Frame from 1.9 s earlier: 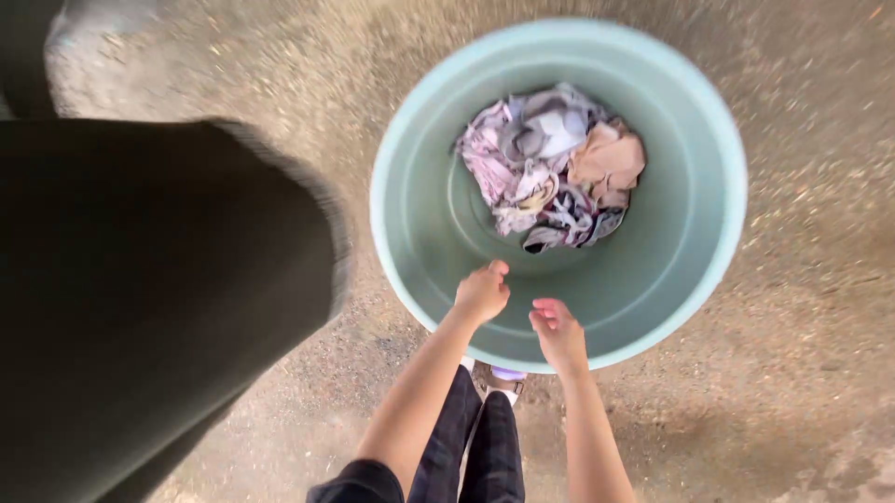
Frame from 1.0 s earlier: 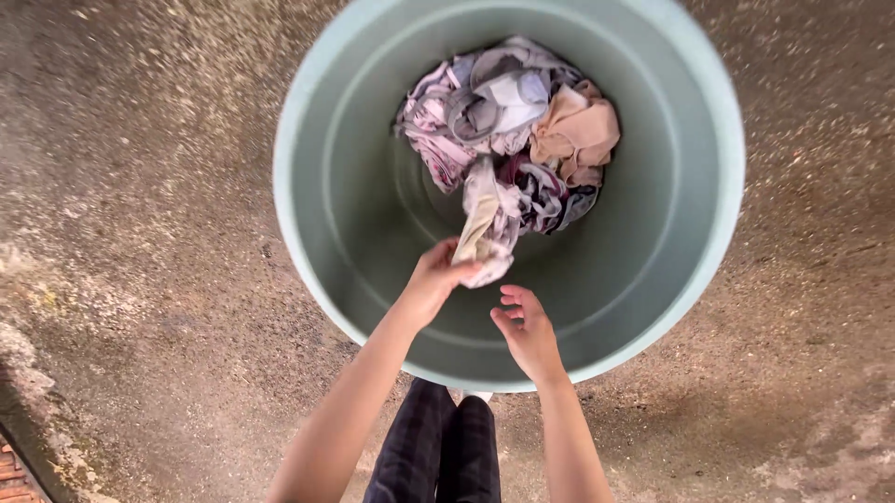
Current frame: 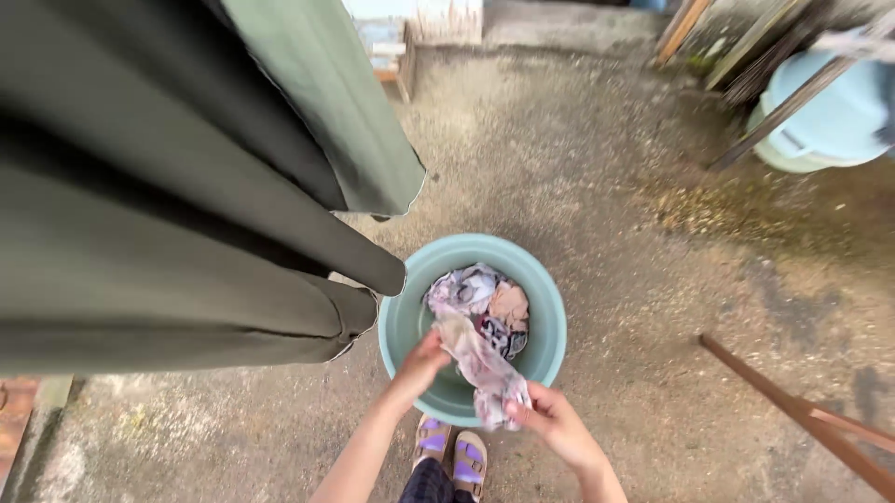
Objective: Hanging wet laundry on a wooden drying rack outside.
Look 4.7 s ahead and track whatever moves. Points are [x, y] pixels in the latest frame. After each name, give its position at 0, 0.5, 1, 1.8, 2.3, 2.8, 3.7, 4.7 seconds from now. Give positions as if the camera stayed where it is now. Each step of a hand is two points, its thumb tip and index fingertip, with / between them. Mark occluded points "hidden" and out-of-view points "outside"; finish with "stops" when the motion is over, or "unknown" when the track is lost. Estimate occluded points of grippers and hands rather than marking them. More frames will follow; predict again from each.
pale lilac floral underwear: [482, 369] [544, 484] outside outside hidden hidden hidden hidden
left hand: [448, 358]/[447, 336] [509, 408]/[511, 387] [490, 419]/[521, 412] outside outside unknown
right hand: [505, 417]/[494, 409] [542, 454]/[575, 388] outside outside outside unknown

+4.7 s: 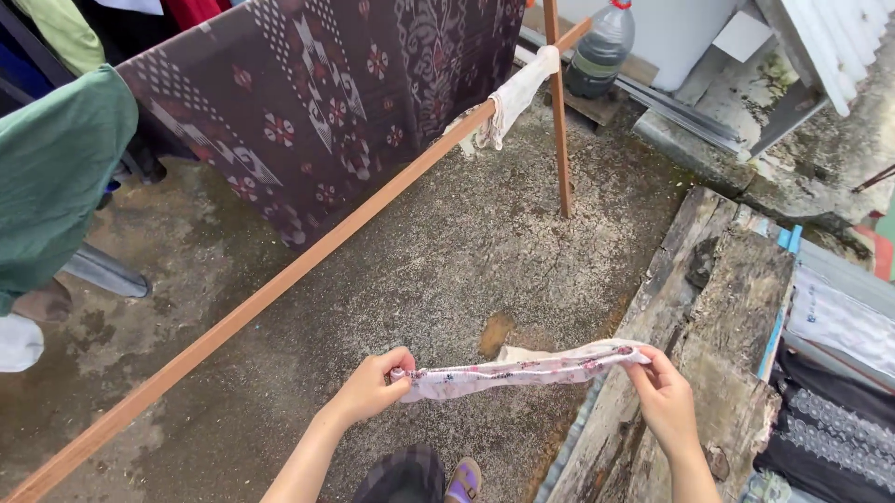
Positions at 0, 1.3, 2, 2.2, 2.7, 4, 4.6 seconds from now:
pale lilac floral underwear: [517, 370] [454, 168] [464, 146] [450, 139] [454, 162] hidden hidden
left hand: [407, 386]/[405, 380] [440, 228]/[441, 231] [419, 150]/[420, 155] [410, 159]/[406, 162] [423, 239]/[418, 244] outside outside
right hand: [630, 362]/[627, 348] [465, 129]/[467, 120] [489, 99]/[486, 103] [493, 91]/[490, 95] [485, 164]/[489, 165] outside outside

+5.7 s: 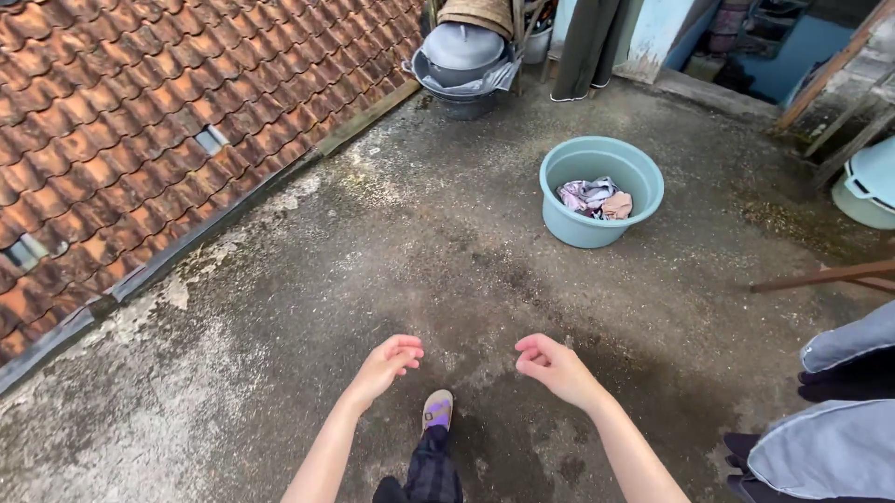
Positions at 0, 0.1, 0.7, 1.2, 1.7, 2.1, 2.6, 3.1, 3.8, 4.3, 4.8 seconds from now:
pink floral underwear: [573, 196] [573, 196] [573, 196] [573, 196] [573, 196] [573, 196] [551, 179] [566, 198] [666, 137] [715, 128] [746, 127]
left hand: [412, 350]/[419, 342] [416, 302]/[424, 297] [501, 174]/[506, 176] [556, 148]/[558, 153] [571, 169]/[570, 172] [558, 168]/[552, 163] [559, 168]/[558, 167] [583, 178]/[581, 176] [686, 71]/[695, 74] [737, 55]/[742, 63] [801, 24]/[797, 28]
right hand: [521, 360]/[517, 350] [517, 323]/[519, 304] [572, 196]/[578, 188] [598, 154]/[601, 154] [608, 158]/[609, 160] [613, 151]/[614, 155] [603, 167]/[602, 172] [601, 162]/[585, 166] [700, 93]/[702, 92] [769, 76]/[773, 77] [786, 94]/[797, 97]

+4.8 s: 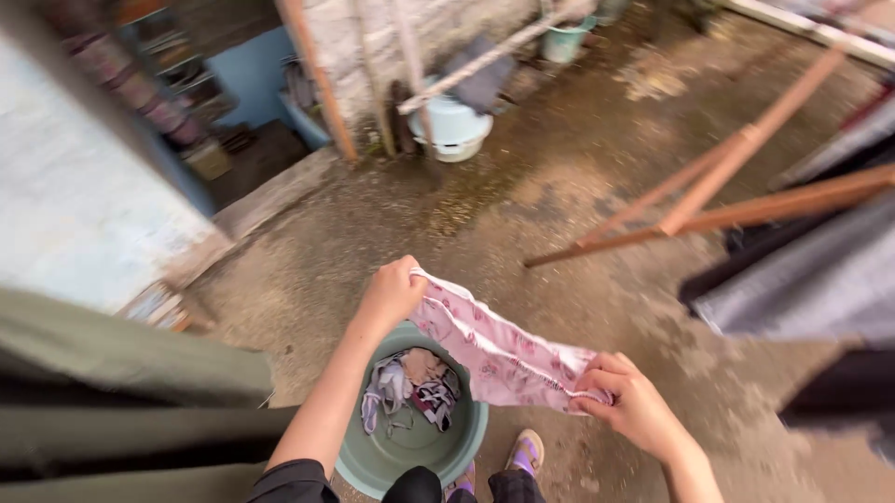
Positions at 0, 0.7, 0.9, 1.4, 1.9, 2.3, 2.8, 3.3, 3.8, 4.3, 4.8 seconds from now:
pink floral underwear: [503, 354] outside outside outside outside outside outside outside outside outside outside
left hand: [417, 274]/[415, 273] [739, 426]/[759, 411] [836, 471]/outside outside outside outside outside outside outside outside outside
right hand: [575, 404]/[583, 392] outside outside outside outside outside outside outside outside outside outside

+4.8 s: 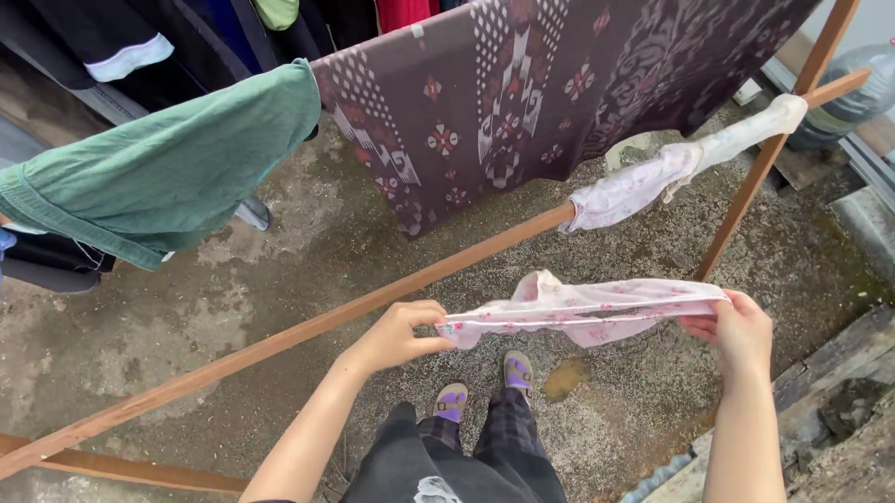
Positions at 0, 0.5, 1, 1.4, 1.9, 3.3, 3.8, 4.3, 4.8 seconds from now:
pink floral underwear: [580, 310] [503, 173] [503, 199] [517, 192] [497, 171] [498, 175] [502, 164] [497, 166] [487, 191]
left hand: [449, 347]/[447, 331] [457, 300]/[457, 295] [478, 262]/[452, 254] [479, 236]/[479, 242] [481, 259]/[474, 251] [460, 240]/[456, 235] [460, 232]/[444, 221] [426, 256]/[398, 252] [404, 428]/[386, 433]
right hand: [714, 296]/[705, 288] [509, 129]/[507, 104] [552, 204]/[563, 198] [561, 181]/[562, 181] [562, 170]/[565, 168] [556, 184]/[567, 189] [569, 156]/[574, 158] [570, 162]/[583, 158] [434, 318]/[426, 313]

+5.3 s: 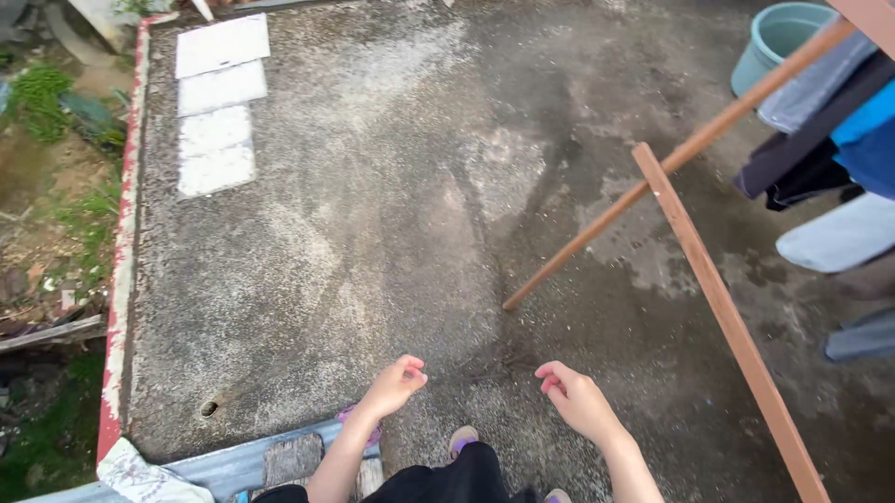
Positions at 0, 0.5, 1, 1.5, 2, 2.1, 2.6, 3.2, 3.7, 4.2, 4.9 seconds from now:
pale yellow garment: hidden hidden hidden hidden hidden hidden hidden hidden hidden [769, 101] [757, 39]
left hand: [427, 380]/[422, 367] [385, 272]/[387, 266] [436, 173]/[438, 173] [495, 79]/[499, 83] [582, 15]/[585, 19] [602, 11]/[603, 16] outside [727, 28]/[725, 32] [764, 47]/[763, 50] [765, 44]/[767, 45] [749, 33]/[760, 28]
right hand: [552, 391]/[542, 377] [476, 267]/[473, 262] [497, 184]/[497, 181] [560, 75]/[561, 73] [654, 26]/[655, 28] [674, 9]/[674, 13] outside/[741, 1] [755, 65]/[751, 73] [758, 111]/[765, 123] [763, 99]/[763, 101] [742, 38]/[744, 38]

